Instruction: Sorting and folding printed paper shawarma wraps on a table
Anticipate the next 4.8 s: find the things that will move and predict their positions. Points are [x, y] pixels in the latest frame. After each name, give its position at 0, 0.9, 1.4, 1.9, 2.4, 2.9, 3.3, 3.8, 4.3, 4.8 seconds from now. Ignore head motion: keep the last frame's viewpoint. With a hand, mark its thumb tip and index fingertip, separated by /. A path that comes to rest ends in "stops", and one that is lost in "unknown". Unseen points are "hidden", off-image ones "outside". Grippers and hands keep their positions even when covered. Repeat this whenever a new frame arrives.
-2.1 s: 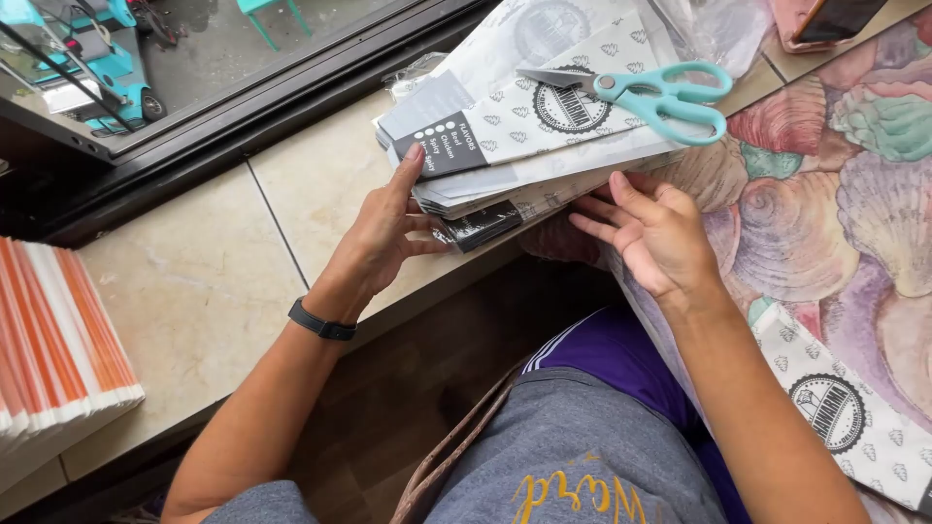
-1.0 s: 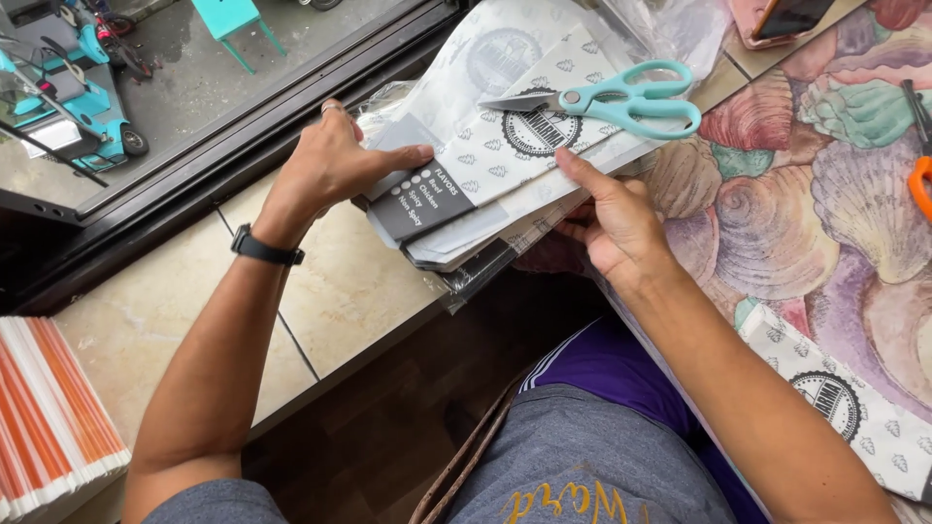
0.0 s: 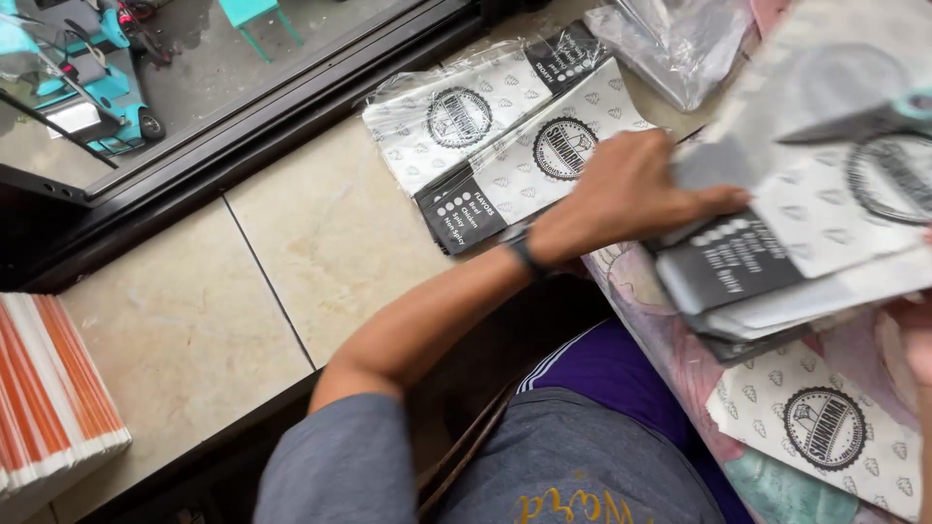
teal-handled scissors: [900, 114] outside stops
large pile of unfolded shawarma wrappers: [830, 204] [885, 210] stops
stack of folded shawarma wrappers: [830, 432] [830, 432] [830, 448] [883, 340] [759, 149] [566, 160] [569, 156] [560, 147] [558, 147] [555, 142]
left hand: [740, 200]/[670, 193] [488, 257]/[433, 172] [481, 254]/[426, 195] [490, 231]/[424, 172] [539, 307]/[612, 233] [518, 162]/[535, 119] [506, 164]/[520, 139] [506, 159]/[511, 133] stops
right hand: [878, 203]/[887, 173] [890, 416]/[892, 366] [852, 449]/[867, 431] [871, 339]/outside [838, 198]/[855, 124] [530, 206]/[562, 210] [533, 181]/[561, 188] [529, 186]/[576, 165] [553, 172]/[596, 169] [520, 174]/[568, 163]

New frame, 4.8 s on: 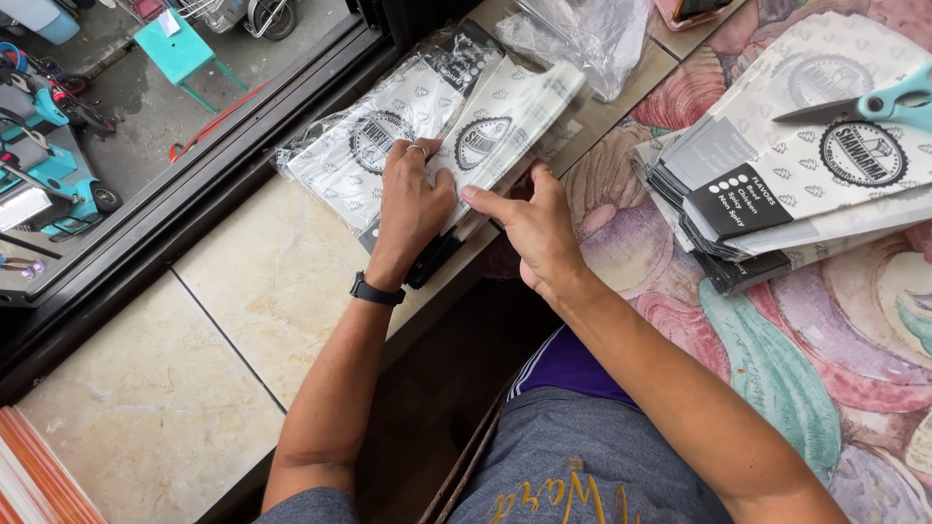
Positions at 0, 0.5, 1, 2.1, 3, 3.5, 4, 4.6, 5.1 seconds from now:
stack of folded shawarma wrappers: [481, 154] [482, 146] [503, 166] outside outside stops
clear plastic bag of folded wrappers: [390, 128] [390, 128] [404, 142] outside outside outside outside outside outside
single folded shawarma wrapper: hidden hidden hidden hidden outside outside outside outside [880, 474]
left hand: [440, 173]/[438, 150] [439, 169]/[437, 145] [433, 110]/[417, 74] outside outside outside outside outside outside
right hand: [450, 193]/[498, 171] [452, 162]/[522, 133] [513, 189]/[576, 151] outside outside outside outside outside outside

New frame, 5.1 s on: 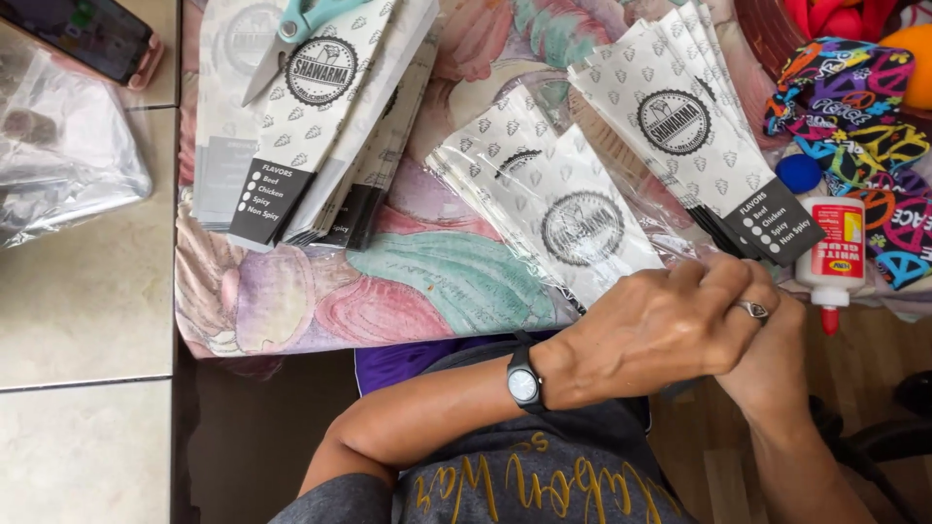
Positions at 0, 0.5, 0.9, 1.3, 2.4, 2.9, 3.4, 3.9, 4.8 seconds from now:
stack of folded shawarma wrappers: [687, 138] [687, 138] [687, 138] [677, 141] [631, 42] [623, 56] [618, 58] [627, 68] [625, 76]
clear plastic bag of folded wrappers: [546, 211] [556, 206] [579, 204] [542, 227] [529, 244] stops
single folded shawarma wrapper: [597, 250] [554, 203] hidden hidden hidden hidden hidden hidden hidden
left hand: [724, 288]/[734, 303] [708, 272]/[748, 256] [650, 176]/[645, 176] [594, 216]/[569, 223] [585, 54]/outside [582, 71]/outside [575, 78]/outside [584, 75]/outside [573, 81]/outside
right hand: [685, 316]/[693, 289] [648, 269]/[644, 254] [731, 262]/[715, 255] [712, 172]/[758, 132] [672, 108]/[711, 20] [623, 145]/outside [580, 140]/outside [636, 165]/[761, 18] [845, 117]/[797, 74]

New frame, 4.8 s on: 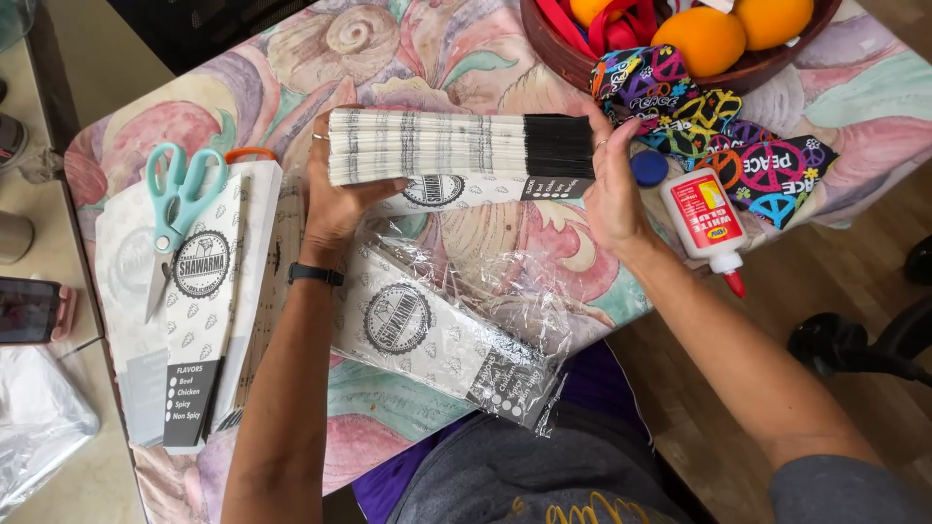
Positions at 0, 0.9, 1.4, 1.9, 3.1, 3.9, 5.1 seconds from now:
stack of folded shawarma wrappers: [460, 151] [573, 124] [530, 129] [534, 136] [549, 130] [541, 139] [533, 132]
left hand: [412, 180]/[357, 103] [521, 221]/[437, 3] [514, 129]/[469, 129] [508, 132]/[478, 115] [559, 134]/[533, 113] [543, 151]/[511, 157] [517, 131]/[512, 116]
right hand: [634, 124]/[593, 95] [659, 75]/[621, 38] [588, 125]/outside [549, 105]/[590, 106] [541, 155]/[556, 97] [542, 167]/[562, 115] [517, 163]/[542, 101]

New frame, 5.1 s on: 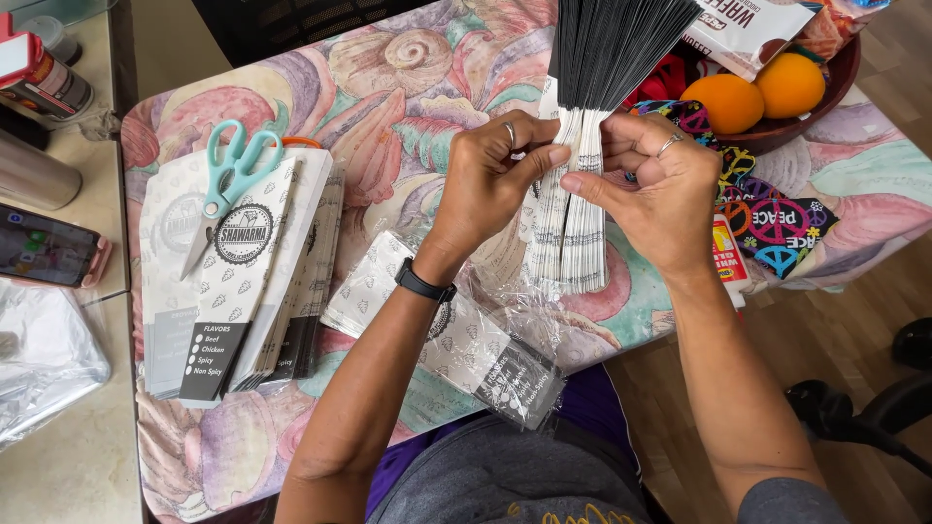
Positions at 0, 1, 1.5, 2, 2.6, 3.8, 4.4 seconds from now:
stack of folded shawarma wrappers: [580, 153] [580, 140] [520, 131] [566, 140] [552, 145] [551, 146] [612, 218]
left hand: [566, 150]/[563, 136] [579, 140]/[559, 116] [492, 99]/[503, 89] [532, 104]/[530, 91] [560, 162]/[513, 57] [553, 148]/[507, 84] [573, 123]/[529, 140]
right hand: [561, 178]/[592, 127] [589, 135]/[597, 120] [696, 103]/[707, 64] [587, 119]/[612, 77] [557, 180]/[591, 85] [569, 142]/[599, 92] [684, 241]/[637, 202]

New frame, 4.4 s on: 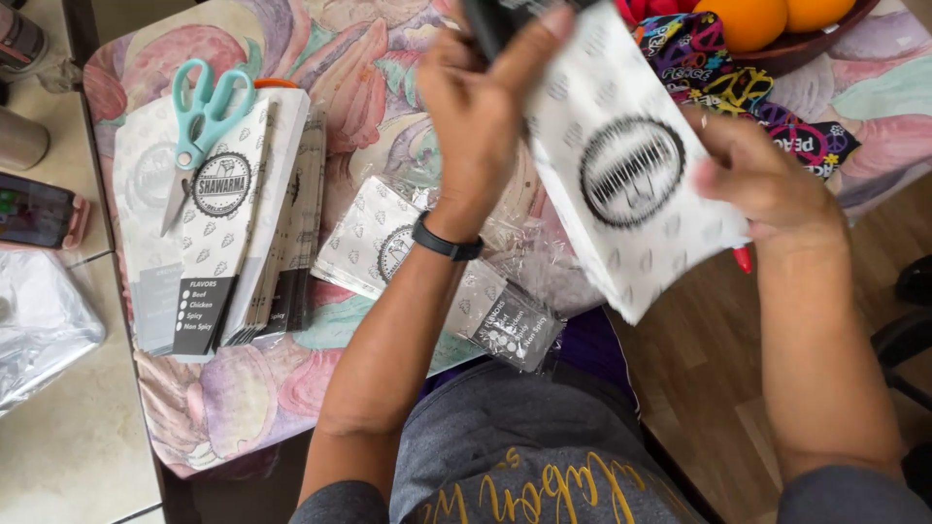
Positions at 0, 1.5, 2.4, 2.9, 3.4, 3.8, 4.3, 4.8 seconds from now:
stack of folded shawarma wrappers: [612, 146] [797, 326] [691, 333] [693, 343] [672, 317] [626, 291] [567, 242] [550, 219]
clear plastic bag of folded wrappers: [441, 274] [449, 282] [439, 284] [440, 285] [444, 278] [454, 272] [456, 259] [454, 252]
left hand: [567, 28]/[518, 56] [530, 272]/[554, 247] [501, 282]/[555, 244] [540, 225]/[577, 212] [556, 252]/[604, 242] [617, 246]/[628, 269] [630, 212]/[636, 226] [625, 188]/[627, 203]
right hand: [690, 170]/[639, 130] [880, 395]/[913, 394] [762, 364]/[763, 322] [782, 391]/[825, 366] [748, 351]/[776, 335] [690, 331]/[712, 295] [641, 284]/[666, 251] [630, 255]/[650, 225]

